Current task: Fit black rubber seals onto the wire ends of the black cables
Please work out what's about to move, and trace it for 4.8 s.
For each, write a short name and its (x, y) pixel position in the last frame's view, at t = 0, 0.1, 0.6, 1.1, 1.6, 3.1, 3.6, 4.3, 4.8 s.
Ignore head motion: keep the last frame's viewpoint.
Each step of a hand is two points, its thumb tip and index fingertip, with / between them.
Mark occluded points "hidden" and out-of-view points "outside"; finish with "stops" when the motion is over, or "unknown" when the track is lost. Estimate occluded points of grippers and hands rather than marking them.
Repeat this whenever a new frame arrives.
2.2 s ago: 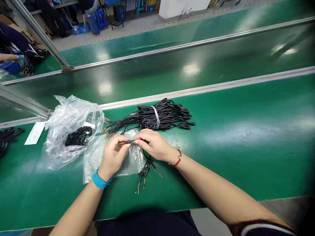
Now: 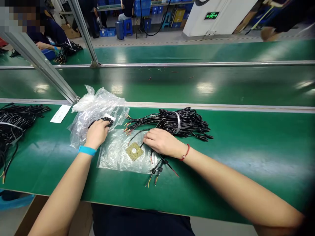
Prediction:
black cable with colored wire ends: (143, 144) (142, 145) (142, 148) (141, 147) (138, 141) (154, 136) (155, 134) (153, 140) (153, 142)
black rubber seal: hidden hidden hidden hidden hidden (141, 134) (142, 135) (146, 140) (148, 141)
left hand: (107, 127)/(109, 124) (109, 126)/(110, 125) (108, 126)/(110, 121) (138, 173)/(141, 173) (134, 160)/(137, 159) (141, 133)/(143, 132) (144, 134)/(144, 133) (147, 138)/(147, 140) (149, 145)/(148, 141)
right hand: (145, 142)/(145, 142) (146, 143)/(144, 143) (144, 150)/(146, 152) (144, 147)/(146, 149) (141, 142)/(142, 144) (159, 136)/(156, 139) (161, 135)/(157, 138) (155, 141)/(151, 141) (156, 142)/(154, 146)

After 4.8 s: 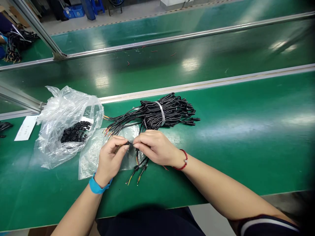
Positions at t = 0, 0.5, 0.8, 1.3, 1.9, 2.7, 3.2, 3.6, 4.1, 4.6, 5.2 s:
black cable with colored wire ends: (133, 144) (134, 143) (135, 145) (134, 145) (134, 141) (135, 139) (136, 143) (138, 143) (138, 146) (137, 150) hidden
black rubber seal: (128, 143) (128, 145) (130, 147) (131, 147) (130, 143) (132, 140) (133, 144) (135, 145) (135, 149) (134, 151) hidden
left hand: (129, 148)/(128, 143) (128, 148)/(126, 144) (128, 147)/(128, 146) (130, 151)/(130, 148) (128, 147)/(127, 142) (129, 145)/(129, 140) (133, 147)/(134, 145) (130, 150)/(131, 147) (131, 150)/(134, 152) (133, 161)/(138, 162) (88, 129)/(90, 128)
right hand: (135, 144)/(134, 147) (138, 142)/(137, 148) (138, 144)/(136, 148) (137, 145)/(138, 149) (136, 142)/(133, 143) (137, 141)/(133, 141) (138, 142)/(135, 147) (140, 142)/(139, 146) (141, 145)/(144, 151) (116, 135)/(119, 134) (124, 143)/(126, 144)

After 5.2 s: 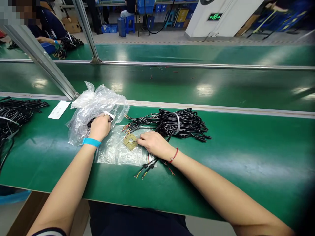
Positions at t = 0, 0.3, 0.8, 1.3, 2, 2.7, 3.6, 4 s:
black cable with colored wire ends: (137, 140) (140, 140) (148, 134) (151, 138) (150, 142) (151, 140) (151, 143) (151, 143)
black rubber seal: hidden (109, 122) (130, 125) (136, 136) (138, 138) (144, 140) (148, 142) (148, 143)
left hand: (110, 122)/(111, 122) (110, 124)/(110, 122) (132, 128)/(132, 124) (138, 139)/(140, 133) (139, 140)/(144, 136) (144, 138)/(144, 140) (146, 145)/(148, 141) (147, 147)/(150, 144)
right hand: (140, 141)/(140, 143) (142, 141)/(142, 142) (151, 136)/(148, 136) (155, 138)/(153, 140) (155, 142)/(152, 145) (156, 141)/(151, 142) (154, 144)/(153, 149) (153, 143)/(153, 149)

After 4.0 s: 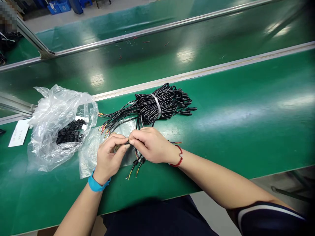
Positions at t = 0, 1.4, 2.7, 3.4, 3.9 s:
left hand: (127, 146)/(129, 143) (128, 142)/(129, 140) (104, 140)/(108, 143) (79, 134)/(81, 128) (102, 135)/(103, 131)
right hand: (131, 141)/(134, 147) (131, 138)/(130, 142) (115, 129)/(117, 130) (127, 139)/(129, 142) (123, 137)/(126, 137)

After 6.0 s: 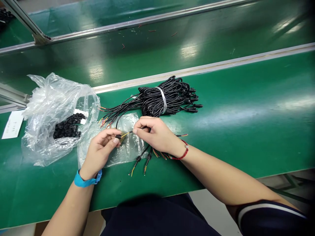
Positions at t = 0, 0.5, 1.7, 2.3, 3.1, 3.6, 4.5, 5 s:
black cable with colored wire ends: (132, 132) (132, 130) (130, 134) (131, 134) (130, 132) (130, 133) (134, 132) (139, 146)
black rubber seal: (118, 136) (120, 136) (127, 135) (127, 136) (126, 133) (126, 135) (130, 134) hidden
left hand: (119, 139)/(120, 133) (121, 139)/(122, 133) (128, 139)/(130, 134) (126, 138)/(126, 135) (126, 136)/(126, 133) (126, 141)/(125, 133) (126, 139)/(126, 133) (139, 156)/(139, 155)
right hand: (136, 130)/(136, 136) (135, 129)/(136, 134) (129, 134)/(131, 139) (133, 133)/(133, 138) (131, 132)/(132, 135) (132, 136)/(129, 133) (134, 133)/(132, 133) (122, 128)/(117, 126)

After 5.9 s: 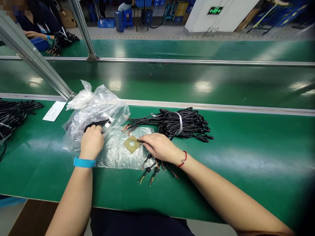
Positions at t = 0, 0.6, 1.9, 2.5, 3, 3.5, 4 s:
black cable with colored wire ends: (140, 141) (140, 142) (150, 139) (149, 137) (148, 142) (150, 147) (148, 142)
black rubber seal: hidden (125, 129) (136, 137) (137, 138) (142, 142) (147, 147) (143, 142)
left hand: (102, 134)/(102, 132) (123, 132)/(123, 128) (138, 139)/(135, 135) (139, 140)/(135, 136) (143, 143)/(140, 142) (146, 151)/(149, 149) (144, 143)/(143, 139)
right hand: (144, 143)/(139, 142) (146, 143)/(143, 144) (153, 141)/(151, 143) (153, 139)/(151, 141) (152, 143)/(149, 146) (151, 147)/(151, 151) (149, 143)/(147, 144)

